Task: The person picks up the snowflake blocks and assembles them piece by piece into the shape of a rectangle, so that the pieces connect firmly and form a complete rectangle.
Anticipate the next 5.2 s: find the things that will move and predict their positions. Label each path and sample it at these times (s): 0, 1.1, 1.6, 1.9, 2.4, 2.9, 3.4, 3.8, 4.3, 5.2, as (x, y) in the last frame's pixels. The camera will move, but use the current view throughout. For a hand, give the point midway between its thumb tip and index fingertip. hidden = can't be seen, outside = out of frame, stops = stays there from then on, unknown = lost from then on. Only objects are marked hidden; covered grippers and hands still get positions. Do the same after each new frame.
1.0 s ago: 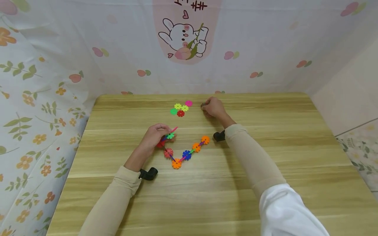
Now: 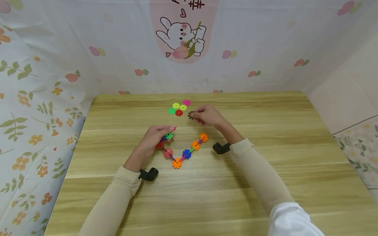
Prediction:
brown snowflake block: (191, 115) (178, 125) (178, 125) (178, 126) (174, 129) (171, 130) (169, 131) (170, 131) stops
yellow snowflake block: (182, 108) (182, 108) (182, 108) (182, 108) (182, 108) (182, 108) (184, 108) (184, 111) (180, 116) (176, 123)
right hand: (194, 118) (181, 127) (179, 127) (181, 125) (187, 109) (183, 106) (185, 108) (187, 112) (183, 116) (179, 123)

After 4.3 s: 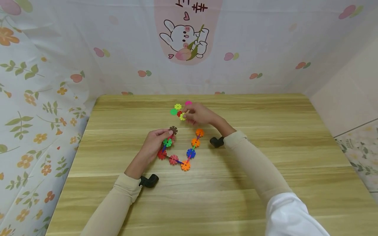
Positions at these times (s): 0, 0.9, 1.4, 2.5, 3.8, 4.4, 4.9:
brown snowflake block: (173, 130) (174, 130) (174, 131) (172, 134) (172, 139) stops
yellow snowflake block: (182, 117) (178, 123) (178, 125) (173, 127) (172, 132) stops
pink snowflake block: (188, 103) (188, 103) (188, 103) (188, 103) (189, 107) (190, 111) (183, 118)
right hand: (185, 117) (181, 124) (180, 125) (187, 107) (191, 110) (192, 112) (184, 120)

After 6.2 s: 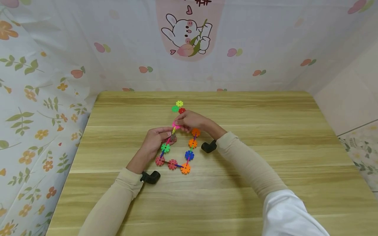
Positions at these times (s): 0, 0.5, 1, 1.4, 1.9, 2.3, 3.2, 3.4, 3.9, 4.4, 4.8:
brown snowflake block: (172, 138) (172, 137) (172, 137) (171, 137) (170, 138) (169, 139) (171, 137) (172, 138) (168, 139) (164, 140) (164, 142)
yellow snowflake block: (174, 131) (173, 131) (173, 131) (173, 131) (171, 131) hidden hidden hidden hidden (167, 135) (165, 136)
pink snowflake block: (175, 125) (175, 125) (175, 125) (174, 125) (172, 125) (173, 124) (176, 124) (177, 124) (174, 123) (169, 127) (167, 128)
red snowflake block: (182, 110) (182, 110) (182, 111) (184, 114) (184, 115) (184, 117) (180, 116) (180, 117) (176, 120) (171, 121) (168, 122)
left hand: (174, 131) (173, 132) (173, 131) (174, 129) (174, 129) (176, 128) (180, 128) (181, 127) (179, 128) (174, 130) (171, 131)
right hand: (176, 124) (182, 116) (183, 110) (186, 114) (187, 117) (187, 117) (180, 115) (180, 116) (177, 120) (181, 108) (183, 104)

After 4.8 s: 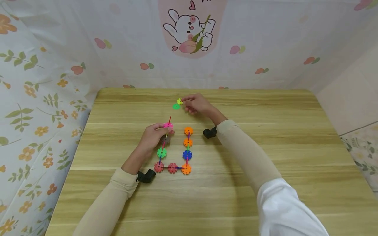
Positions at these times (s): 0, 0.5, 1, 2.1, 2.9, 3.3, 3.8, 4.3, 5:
multicolored snowflake block assembly: (187, 155) (187, 155) (188, 156) (196, 147) (198, 146) (199, 146) (199, 148) (199, 151) (200, 147)
brown snowflake block: (165, 140) (164, 140) (165, 141) (169, 139) (173, 138) (173, 138) (174, 141) (173, 145) (171, 138)
red snowflake block: (169, 120) (168, 121) (167, 121) (164, 119) (169, 118) (168, 119) (171, 120) (171, 123) (180, 116)
green snowflake block: (176, 106) (176, 106) (176, 107) (182, 114) (177, 122) (176, 124) (180, 126) (179, 130) (175, 123)
right hand: (184, 102) (177, 105) (178, 106) (185, 116) (181, 125) (179, 126) (176, 117) (172, 120) (183, 114)

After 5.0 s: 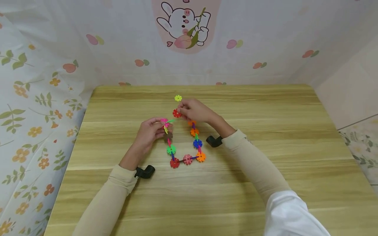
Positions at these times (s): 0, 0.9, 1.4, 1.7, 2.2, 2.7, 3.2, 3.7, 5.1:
red snowflake block: (177, 113) (176, 117) (176, 116) (175, 118) (175, 119) stops
yellow snowflake block: (178, 98) (178, 98) (178, 98) (178, 98) (178, 98) (178, 98) (181, 99) (186, 99) (183, 118)
right hand: (180, 112) (180, 115) (179, 115) (183, 106) (183, 96) (180, 96) (181, 99) (188, 100) (185, 119)

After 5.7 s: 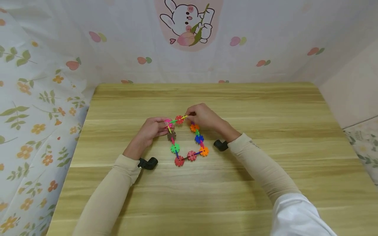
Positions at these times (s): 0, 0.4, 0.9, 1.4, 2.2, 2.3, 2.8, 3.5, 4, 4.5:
brown snowflake block: (171, 136) (172, 136) (172, 136) (171, 136) (172, 137) (172, 136) (171, 137) (175, 130) (184, 121) (200, 118)
yellow snowflake block: (169, 130) (170, 130) (170, 130) (170, 130) (170, 130) (170, 130) (170, 130) (175, 124) (186, 115) (205, 116)
pink snowflake block: (169, 123) (169, 123) (170, 123) (170, 123) (170, 124) (170, 124) (170, 124) (174, 118) (189, 110) (211, 114)
red snowflake block: (180, 120) (180, 120) (180, 120) (180, 120) (180, 120) (180, 121) (180, 121) (186, 115) (200, 113) (214, 125)
green snowflake block: (174, 122) (174, 122) (174, 121) (174, 122) (175, 122) (175, 122) (174, 123) (180, 116) (194, 112) (213, 119)
yellow snowflake block: (185, 117) (187, 117) (187, 117) (187, 118) (187, 118) (187, 117) (186, 118) (192, 114) (206, 115) (217, 130)
left hand: (172, 122) (172, 122) (172, 122) (172, 122) (172, 122) (172, 122) (172, 122) (174, 130) (178, 137) (178, 121)
right hand: (188, 118) (193, 113) (197, 115) (196, 114) (197, 114) (196, 114) (194, 115) (201, 111) (215, 116) (223, 138)

